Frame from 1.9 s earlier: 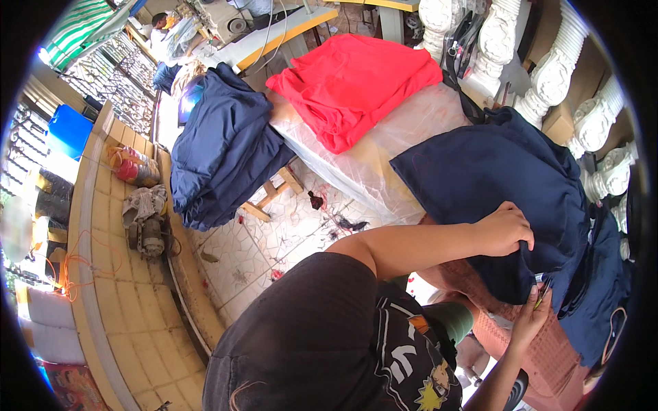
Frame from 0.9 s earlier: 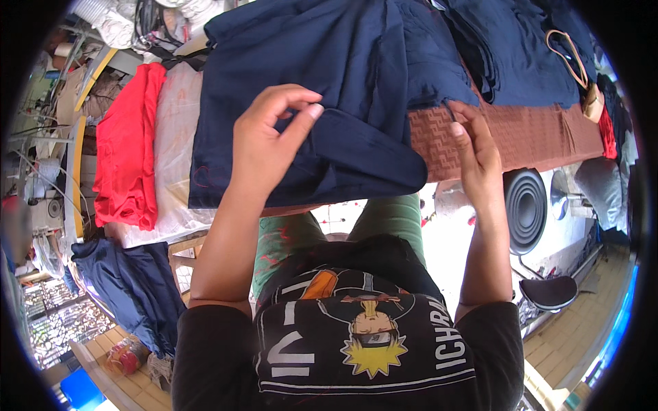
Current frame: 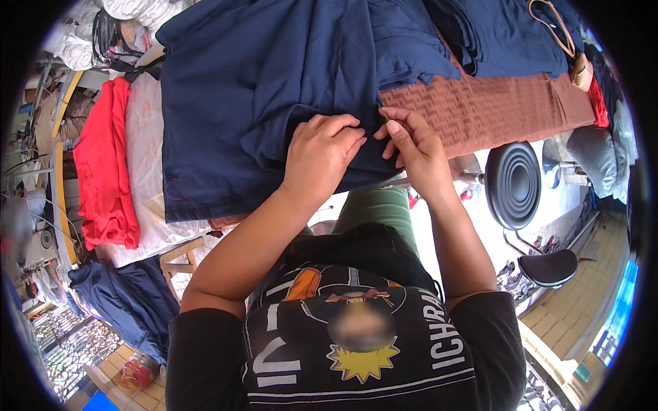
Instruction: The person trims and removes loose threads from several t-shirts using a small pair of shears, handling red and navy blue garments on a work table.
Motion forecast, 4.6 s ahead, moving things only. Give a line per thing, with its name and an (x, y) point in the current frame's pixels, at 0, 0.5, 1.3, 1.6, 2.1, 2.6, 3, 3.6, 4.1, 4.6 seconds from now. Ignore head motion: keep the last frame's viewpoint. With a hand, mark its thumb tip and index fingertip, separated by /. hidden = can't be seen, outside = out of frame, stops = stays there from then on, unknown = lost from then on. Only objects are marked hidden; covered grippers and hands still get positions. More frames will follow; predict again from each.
small yellow and black thread shears: (381, 125) (380, 128) (377, 127) (372, 127) (367, 132) (370, 128) (372, 129) (355, 134) (367, 142) (366, 151)
left hand: (360, 142)/(359, 131) (340, 116)/(339, 116) (337, 128)/(335, 115) (339, 129)/(337, 117) (334, 111)/(334, 114) (340, 133)/(341, 123) (340, 129)/(336, 122) (340, 124)/(336, 123) (311, 212)/(317, 194) (280, 255)/(283, 250)

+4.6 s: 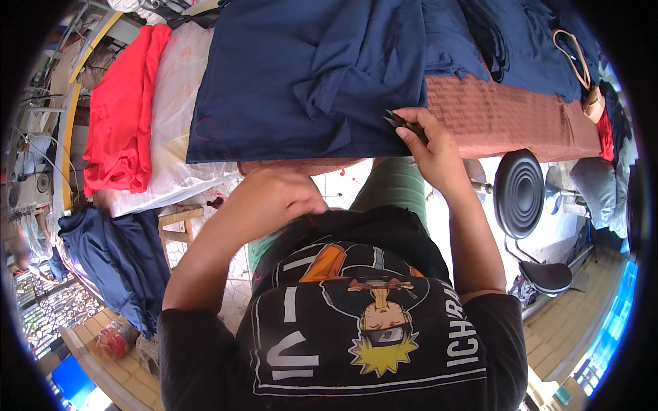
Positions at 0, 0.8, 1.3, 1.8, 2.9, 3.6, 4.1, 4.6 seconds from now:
navy blue t-shirt: (314, 72) (349, 43) (334, 60) (331, 64) (321, 66) (321, 66) (321, 66) (331, 56)
small yellow and black thread shears: (405, 124) (564, 102) (468, 92) (293, 123) (307, 118) (302, 123) (303, 110) (368, 126)
left hand: (310, 208)/(312, 205) (287, 134)/(288, 96) (268, 133)/(264, 113) (262, 134)/(258, 125) (268, 137)/(269, 130) (255, 125)/(264, 127) (223, 188)/(216, 180) (252, 128)/(241, 125)
right hand: (400, 131)/(400, 115) (543, 93)/(549, 81) (462, 99)/(464, 77) (292, 132)/(288, 115) (300, 124)/(298, 111) (298, 134)/(293, 118) (304, 119)/(298, 102) (357, 134)/(354, 102)

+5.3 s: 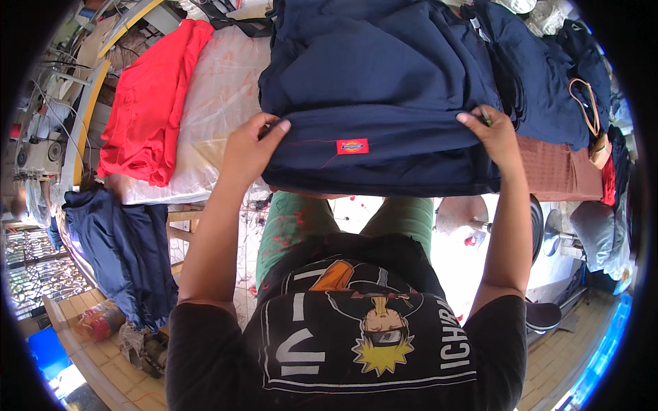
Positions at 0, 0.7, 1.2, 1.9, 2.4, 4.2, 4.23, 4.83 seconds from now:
small yellow and black thread shears: (484, 116) (358, 144) (359, 148) (357, 156) (386, 124) (372, 170) (372, 170) (364, 176)
left hand: (282, 128)/(277, 123) (324, 150)/(325, 141) (328, 164)/(328, 151) (324, 156)/(322, 152) (193, 211)/(195, 201) (343, 173)/(341, 167) stops
right hand: (470, 114)/(479, 119) (351, 150)/(354, 137) (354, 153)/(355, 144) (353, 163)/(354, 151) (376, 133)/(381, 114) (364, 178)/(366, 166) (364, 178)/(367, 165) (356, 180)/(362, 173)

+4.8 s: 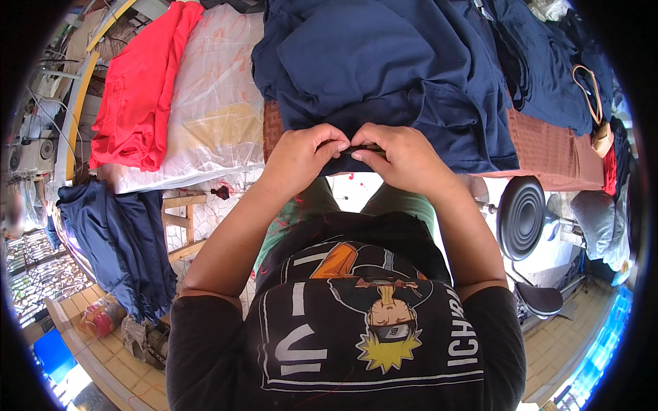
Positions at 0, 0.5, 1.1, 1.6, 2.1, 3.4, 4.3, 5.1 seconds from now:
navy blue t-shirt: (380, 74) (383, 72) (278, 19) (275, 15) (312, 27) (303, 75) stops
small yellow and black thread shears: (366, 150) (431, 105) (565, 69) (447, 35) (482, 41) (424, 132) (417, 124) (423, 114)
left hand: (342, 146)/(341, 143) (349, 158)/(340, 142) (69, 102)/(76, 97) (310, 77)/(309, 55) (261, 99)/(263, 93) (387, 128)/(380, 121) (377, 95)/(374, 107) (394, 107)/(384, 110)
right hand: (358, 155)/(364, 147) (429, 110)/(430, 98) (550, 53)/(552, 50) (435, 31)/(436, 30) (447, 32)/(452, 37) (402, 134)/(401, 132) (392, 129)/(393, 116) (416, 122)/(420, 107)

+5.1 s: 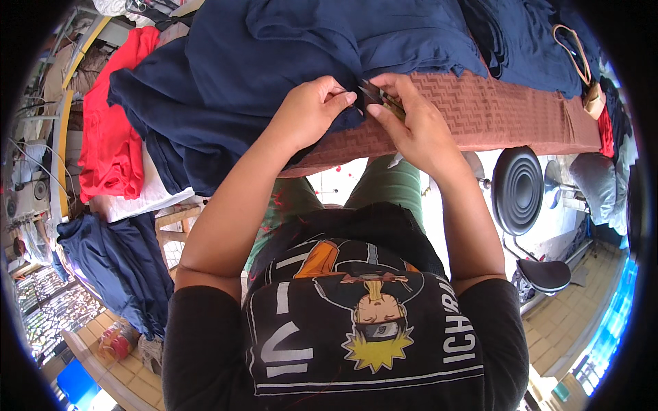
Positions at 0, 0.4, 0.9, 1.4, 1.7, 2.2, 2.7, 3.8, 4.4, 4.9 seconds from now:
small yellow and black thread shears: (382, 99) (372, 113) (414, 108) (395, 122) (383, 130) (375, 133) (371, 132) (374, 106) (380, 110) (371, 116)
left hand: (353, 95)/(344, 101) (353, 97)/(348, 102) (302, 127)/(298, 143) (352, 134)/(348, 123) (346, 124)/(345, 122) (348, 124)/(344, 123) (345, 120)/(341, 123) (334, 124)/(329, 106) (334, 114)/(332, 112) (327, 97)/(329, 104)
right hand: (376, 108)/(379, 91) (373, 123)/(372, 107) (408, 114)/(407, 95) (392, 129)/(386, 115) (388, 136)/(379, 126) (377, 139)/(369, 127) (379, 139)/(373, 128) (351, 110)/(356, 107) (354, 114)/(358, 112) (366, 126)/(369, 106)

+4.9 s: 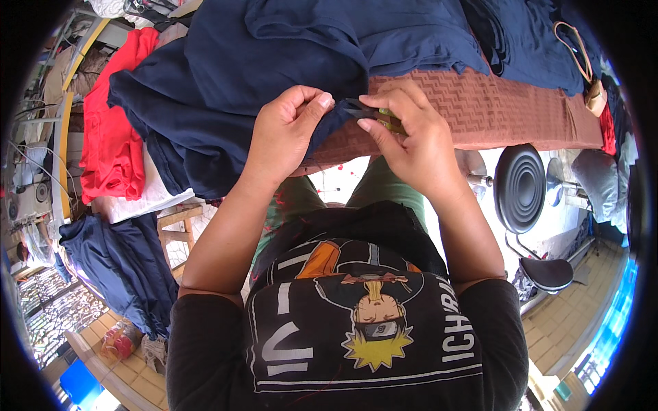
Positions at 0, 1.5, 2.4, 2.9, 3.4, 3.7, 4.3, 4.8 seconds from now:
navy blue t-shirt: (249, 82) (245, 78) (244, 88) (244, 91) (247, 75) (241, 67) (240, 67) (234, 65)
small yellow and black thread shears: (372, 115) (375, 107) (343, 155) (392, 109) (468, 82) (387, 112) (375, 106) (378, 93)
left hand: (328, 96)/(330, 102) (316, 123)/(316, 113) (308, 142)/(314, 150) (249, 173)/(246, 150) (350, 133)/(351, 108) (335, 119)/(333, 104) (337, 125)/(338, 104) (346, 122)/(344, 114)
right hand: (367, 125)/(371, 104) (356, 113)/(359, 103) (347, 162)/(343, 147) (391, 121)/(386, 97) (448, 87)/(454, 64) (373, 123)/(373, 98) (364, 118)/(366, 97) (347, 106)/(347, 114)

